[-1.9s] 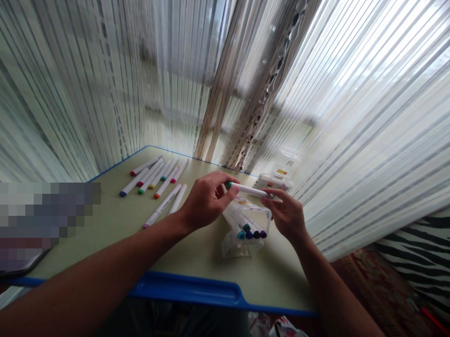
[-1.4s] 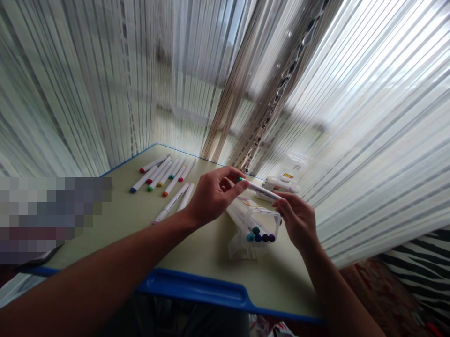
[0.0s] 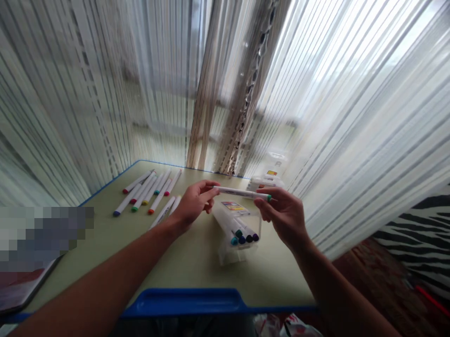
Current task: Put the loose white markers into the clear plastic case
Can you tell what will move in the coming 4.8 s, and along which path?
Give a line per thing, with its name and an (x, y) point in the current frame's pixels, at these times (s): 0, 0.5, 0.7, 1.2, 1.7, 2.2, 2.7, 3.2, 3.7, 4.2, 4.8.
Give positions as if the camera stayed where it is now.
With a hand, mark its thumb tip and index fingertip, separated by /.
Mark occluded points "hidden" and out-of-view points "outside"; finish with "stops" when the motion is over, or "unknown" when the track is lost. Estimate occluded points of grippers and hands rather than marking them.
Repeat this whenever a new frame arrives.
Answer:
white marker with green ends: (243, 193) (229, 188) (236, 183) (237, 188) (237, 187) (233, 188) (236, 184) (235, 188) stops
left hand: (221, 190)/(220, 188) (214, 189)/(215, 184) (215, 183)/(213, 181) (233, 198)/(227, 187) (218, 188)/(217, 186) (220, 187)/(214, 182) (221, 185)/(216, 182) (227, 191)/(223, 187) (227, 192)/(224, 188) (216, 190)/(216, 188) (218, 192)/(217, 190)
right hand: (254, 201)/(256, 195) (233, 194)/(235, 189) (251, 187)/(251, 182) (252, 188)/(248, 186) (254, 190)/(254, 184) (245, 199)/(244, 187) (254, 186)/(251, 183) (249, 190)/(248, 187) (252, 189)/(250, 187) stops

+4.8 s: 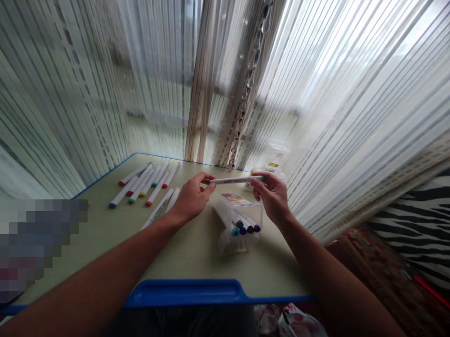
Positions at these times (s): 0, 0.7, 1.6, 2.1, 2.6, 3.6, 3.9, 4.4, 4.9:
white marker with green ends: (236, 180) (239, 179) (258, 169) (268, 194) (283, 234) (242, 217) stops
left hand: (217, 184)/(216, 182) (217, 182)/(217, 181) (210, 175)/(213, 178) (215, 180)/(217, 183) (217, 184)/(216, 184) (216, 186)/(217, 186) (214, 185)/(217, 187) (193, 189)/(185, 181) (193, 200)/(185, 191)
right hand: (251, 180)/(252, 177) (254, 179)/(255, 174) (270, 173)/(271, 168) unknown

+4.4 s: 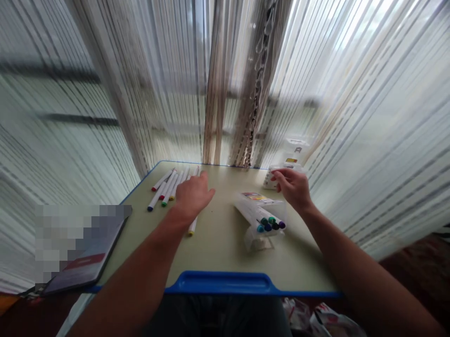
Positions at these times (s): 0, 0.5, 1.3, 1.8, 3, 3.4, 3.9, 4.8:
white marker with red ends: (162, 181) (162, 181) (162, 181) (162, 181) (159, 182) (159, 180) (238, 156) (261, 179)
left hand: (215, 190)/(206, 183) (216, 201)/(207, 193) (208, 194)/(204, 186) (213, 198)/(220, 191) (172, 173)/(168, 167) (171, 176)/(165, 174) (236, 158)/(230, 154) (256, 185)/(254, 179)
right hand: (273, 175)/(270, 177) (270, 178)/(267, 180) (270, 177)/(266, 180) (270, 176)/(266, 181) (268, 180)/(264, 184) (267, 179)/(262, 183) (271, 172)/(266, 177) (272, 175)/(270, 178)

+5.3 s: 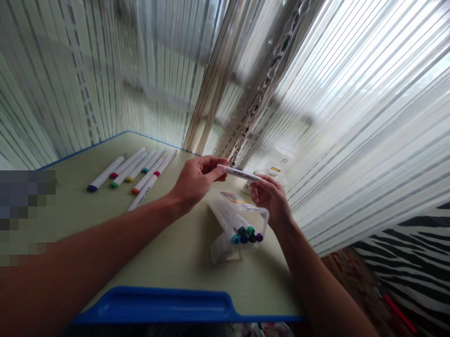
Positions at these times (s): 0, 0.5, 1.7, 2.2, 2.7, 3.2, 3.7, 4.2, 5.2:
left hand: (230, 169)/(228, 163) (230, 165)/(226, 160) (232, 177)/(238, 176) (237, 178)/(237, 178) (233, 179)/(242, 176) (234, 180)/(237, 179) (238, 182)/(233, 181) stops

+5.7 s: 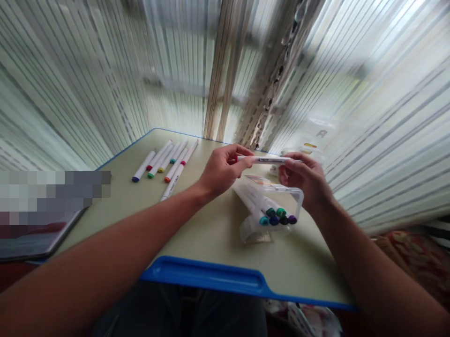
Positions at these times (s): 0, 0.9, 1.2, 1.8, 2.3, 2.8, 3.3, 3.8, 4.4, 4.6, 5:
white marker with red ends: (264, 160) (270, 160) (270, 161) (274, 159) (270, 161) (272, 160) (273, 158) (270, 157) (264, 158) stops
left hand: (257, 160)/(254, 159) (258, 161)/(255, 159) (260, 163)/(254, 161) (259, 163)/(262, 159) (260, 164)/(255, 161) (260, 162)/(256, 160) (253, 161)/(262, 156) (255, 158)/(256, 155) (255, 154)/(253, 157) (252, 150)/(252, 154) (262, 164)/(255, 161)
right hand: (285, 161)/(286, 160) (286, 159)/(285, 160) (285, 160)/(285, 160) (291, 156)/(289, 158) (287, 160)/(288, 161) (287, 159)/(288, 160) (293, 156)/(292, 158) (289, 157)/(288, 159) (287, 157)/(282, 161) (283, 161)/(278, 156) (277, 165)/(276, 163)

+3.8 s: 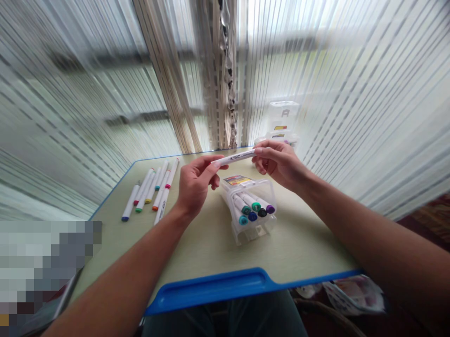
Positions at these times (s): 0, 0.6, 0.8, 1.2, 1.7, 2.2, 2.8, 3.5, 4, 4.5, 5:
left hand: (222, 163)/(225, 159) (222, 159)/(223, 162) (218, 157)/(222, 159) (230, 167)/(226, 165) (218, 160)/(225, 158) (229, 167)/(226, 164) (217, 158)/(223, 159) (231, 168)/(223, 169) (226, 167)/(225, 162) (230, 168)/(224, 167) (227, 166)/(225, 167)
right hand: (254, 152)/(256, 152) (250, 153)/(250, 156) (250, 157)/(246, 153) (245, 163)/(246, 159) (252, 153)/(251, 153) (249, 159)/(250, 158) (254, 151)/(249, 151) (249, 156)/(252, 159) (251, 151)/(251, 154) (250, 155)/(250, 157) (249, 155)/(251, 157)

